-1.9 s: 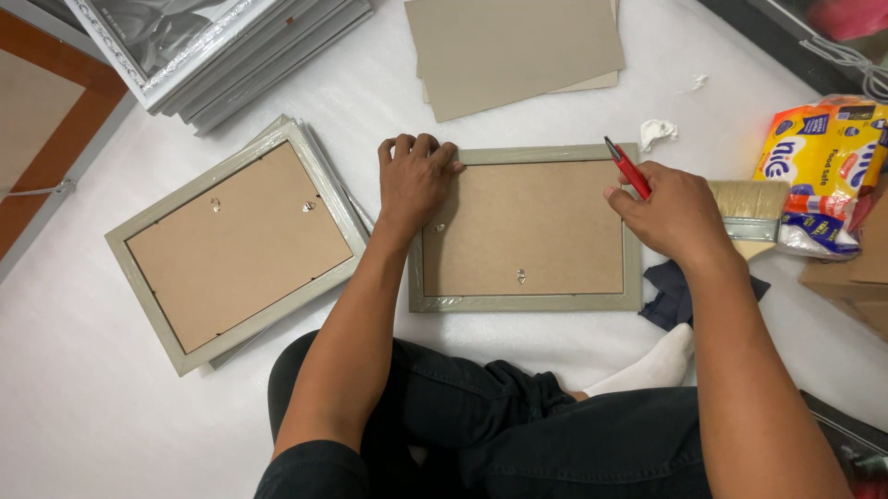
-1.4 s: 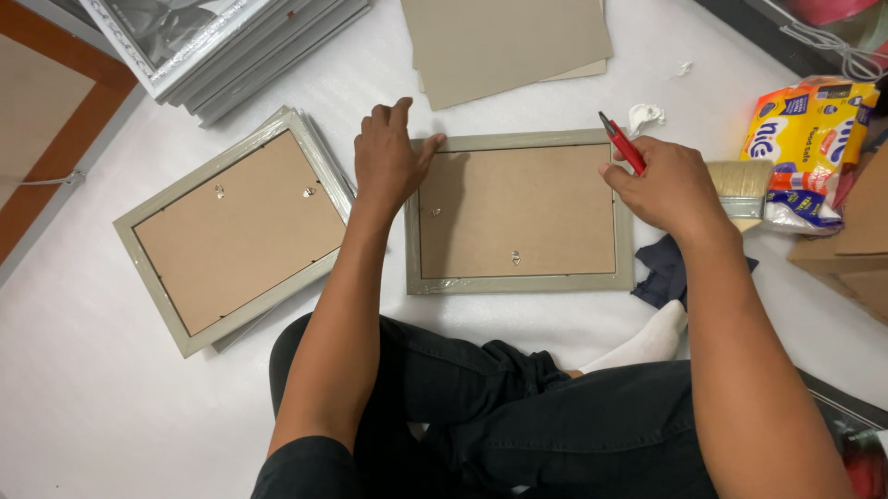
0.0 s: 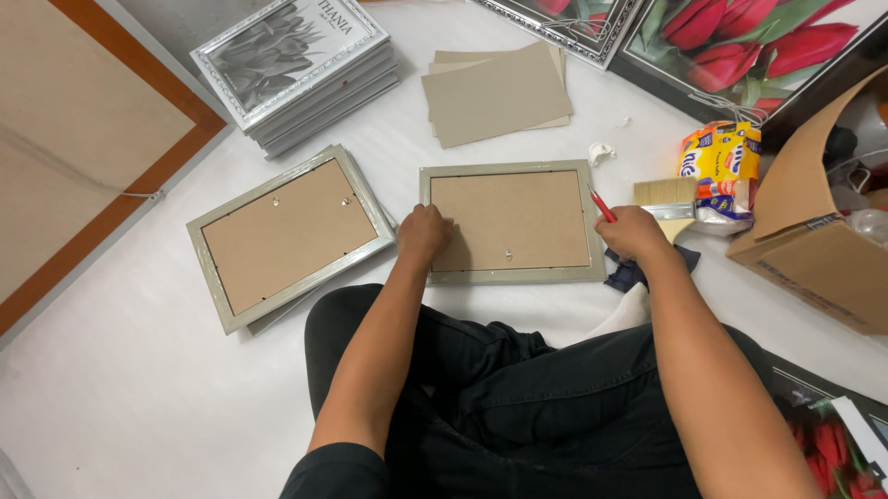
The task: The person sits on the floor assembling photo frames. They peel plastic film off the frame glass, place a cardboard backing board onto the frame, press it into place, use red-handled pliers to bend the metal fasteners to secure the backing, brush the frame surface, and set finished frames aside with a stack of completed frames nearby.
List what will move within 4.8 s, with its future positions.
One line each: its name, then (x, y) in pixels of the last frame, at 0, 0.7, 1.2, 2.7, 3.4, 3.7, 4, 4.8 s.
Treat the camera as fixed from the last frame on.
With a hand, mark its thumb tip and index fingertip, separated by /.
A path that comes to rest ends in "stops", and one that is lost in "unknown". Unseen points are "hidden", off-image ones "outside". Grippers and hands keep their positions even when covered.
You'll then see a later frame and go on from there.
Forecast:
brown backing board: (509, 220) (512, 217) (509, 207) (693, 146) (674, 153) stops
red utility knife: (605, 209) (604, 232) (598, 198) (702, 220) (631, 195) (627, 195) stops
left hand: (447, 226)/(431, 222) (446, 213)/(445, 221) (450, 195)/(436, 192) (440, 174)/(427, 179) (470, 228)/(450, 192) (470, 219)/(450, 189) (468, 217)/(456, 194) (470, 218)/(473, 207)
right hand: (607, 229)/(604, 227) (597, 247)/(602, 241) (602, 226)/(601, 232) (706, 201)/(694, 211) (634, 225)/(654, 206) (589, 214)/(603, 195) (560, 219)/(572, 200) (574, 226)/(563, 221)

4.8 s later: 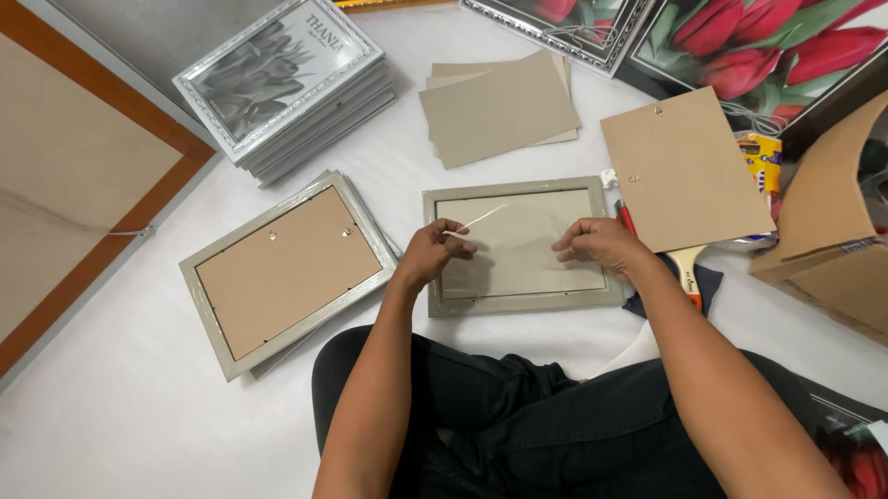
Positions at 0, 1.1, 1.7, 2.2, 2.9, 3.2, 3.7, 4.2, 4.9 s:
gray-green photo frame: (522, 245) (524, 246) (516, 217) (520, 217) (527, 226) (532, 231) (524, 228) stops
clear plastic film: (516, 243) (521, 326) stops
orange-tipped paintbrush: (685, 263) (685, 263) (685, 263) (685, 263) (712, 277) (733, 301) (670, 232) (509, 233) (542, 230)
beige paper insert sheet: (519, 244) (522, 244) (515, 214) (519, 216) (526, 225) (531, 228) (523, 226) stops
left hand: (464, 246)/(467, 232) (464, 261)/(433, 255) (467, 221)/(431, 222) (492, 259)/(449, 210) (476, 232)/(434, 205) (474, 224)/(432, 202) (516, 257)/(477, 210) (462, 217)/(423, 195) (454, 256)/(426, 220)
right hand: (575, 249)/(563, 244) (602, 258)/(619, 253) (591, 234)/(608, 230) (601, 240)/(617, 232) (711, 300)/(737, 306) (793, 333)/(772, 316) (693, 231)/(698, 225) (523, 236)/(527, 228) (558, 225)/(554, 218)

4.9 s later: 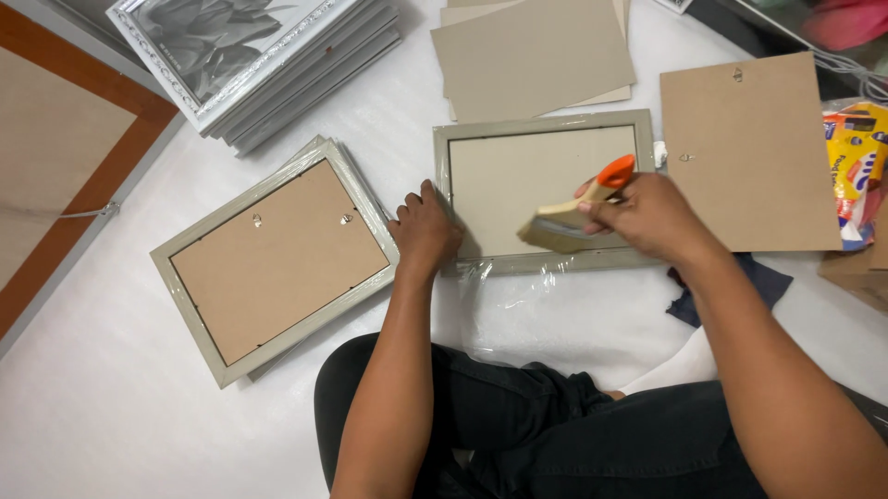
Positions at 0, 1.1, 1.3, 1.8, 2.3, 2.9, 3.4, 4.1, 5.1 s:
orange-tipped paintbrush: (569, 219) (488, 193) (476, 151) (639, 195) (622, 211) (672, 123) (645, 172) (606, 224) (526, 211)
left hand: (457, 231)/(425, 185) (457, 236)/(441, 205) (458, 239)/(439, 204) (461, 233)/(443, 205) (463, 233)/(437, 201) (465, 238)/(436, 198) (470, 231)/(437, 201) (468, 232)/(433, 194) (458, 232)/(437, 193)
right hand: (590, 211)/(584, 200) (518, 174)/(515, 176) (500, 141)/(497, 139) (682, 188)/(677, 178) (651, 193)/(648, 189) (686, 148)/(685, 136) (669, 149)/(675, 153) (634, 224)/(625, 205) (565, 197)/(555, 195)

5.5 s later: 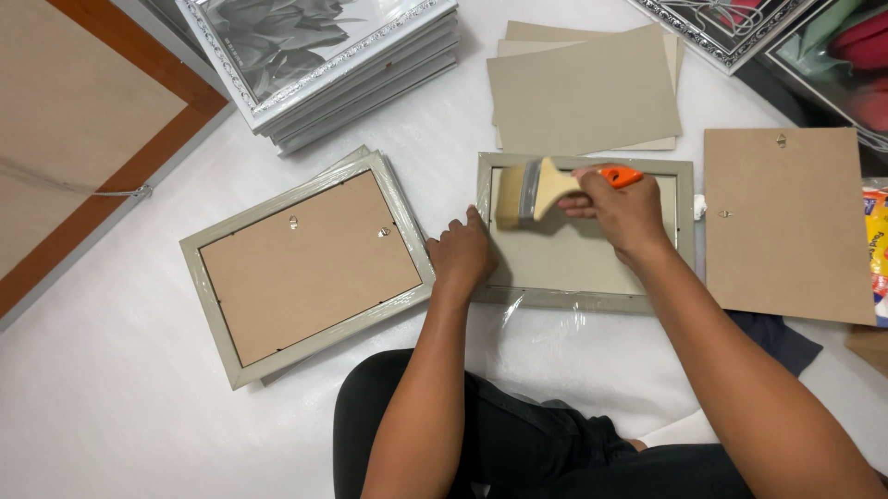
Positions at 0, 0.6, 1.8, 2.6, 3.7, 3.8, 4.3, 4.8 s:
orange-tipped paintbrush: (548, 187) (653, 192) (600, 214) (718, 218) (571, 246) (565, 238) (719, 183) (732, 198)
right hand: (586, 178)/(577, 175) (685, 173)/(688, 185) (627, 213)/(618, 210) (759, 220)/(751, 216) (605, 238)/(596, 231) (600, 226)/(595, 221) (750, 182)/(749, 180) (770, 200)/(763, 197)

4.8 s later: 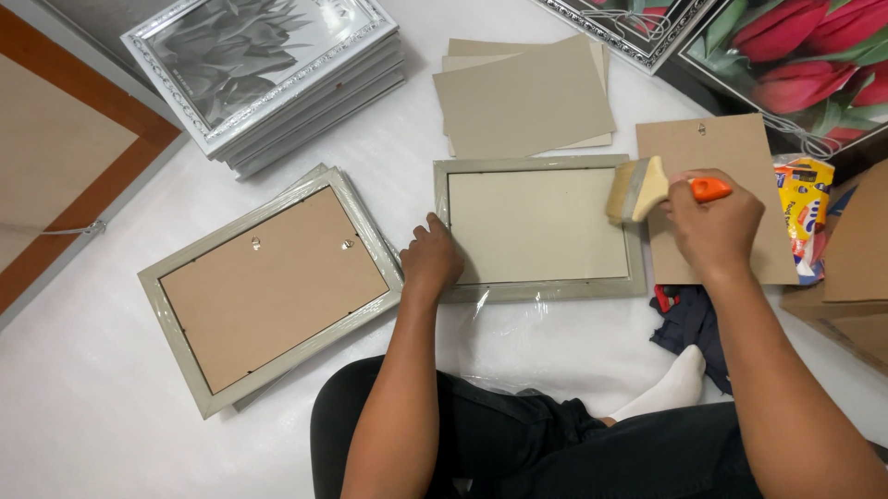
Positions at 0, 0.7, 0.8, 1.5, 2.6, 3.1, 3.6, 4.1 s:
orange-tipped paintbrush: (651, 189) (650, 232) (649, 247) (487, 196) (494, 188) (571, 221) (666, 266) (663, 311)
left hand: (447, 254)/(426, 217) (460, 261)/(429, 220) (460, 260)/(430, 220) (448, 257)/(427, 221) (447, 254)/(426, 218) (450, 256)/(434, 218) (489, 265)/(454, 221) (499, 283)/(458, 207)
right hand: (681, 187)/(676, 185) (676, 214)/(675, 210) (671, 223)/(671, 223) (511, 198)/(503, 191) (520, 176)/(516, 175) (606, 209)/(604, 206) (655, 278)/(636, 268) (593, 318)/(602, 314)

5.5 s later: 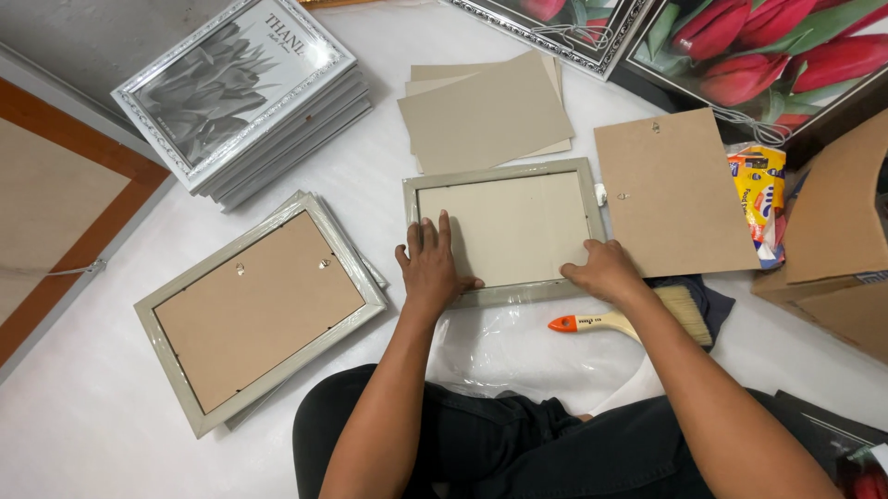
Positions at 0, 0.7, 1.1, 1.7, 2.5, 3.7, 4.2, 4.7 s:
beige paper insert sheet: (505, 230) (515, 226) (506, 229) (543, 169) (456, 88) (502, 101) stops
crumpled white tissue: (601, 194) (601, 194) (601, 194) (601, 194) (601, 194) (597, 168) (489, 248) (503, 257)
left hand: (482, 285)/(443, 215) (503, 279)/(455, 210) (503, 289)/(471, 212) (490, 240)/(483, 208) (486, 132)/(488, 147) (595, 163)/(588, 167) (481, 266)/(481, 245) (451, 239)/(441, 224)
right hand: (562, 273)/(589, 248) (553, 289)/(573, 242) (562, 279)/(555, 247) (599, 214)/(587, 191) (529, 270)/(523, 258) (707, 165)/(684, 165) (597, 194)/(586, 192) (532, 268)/(500, 262)

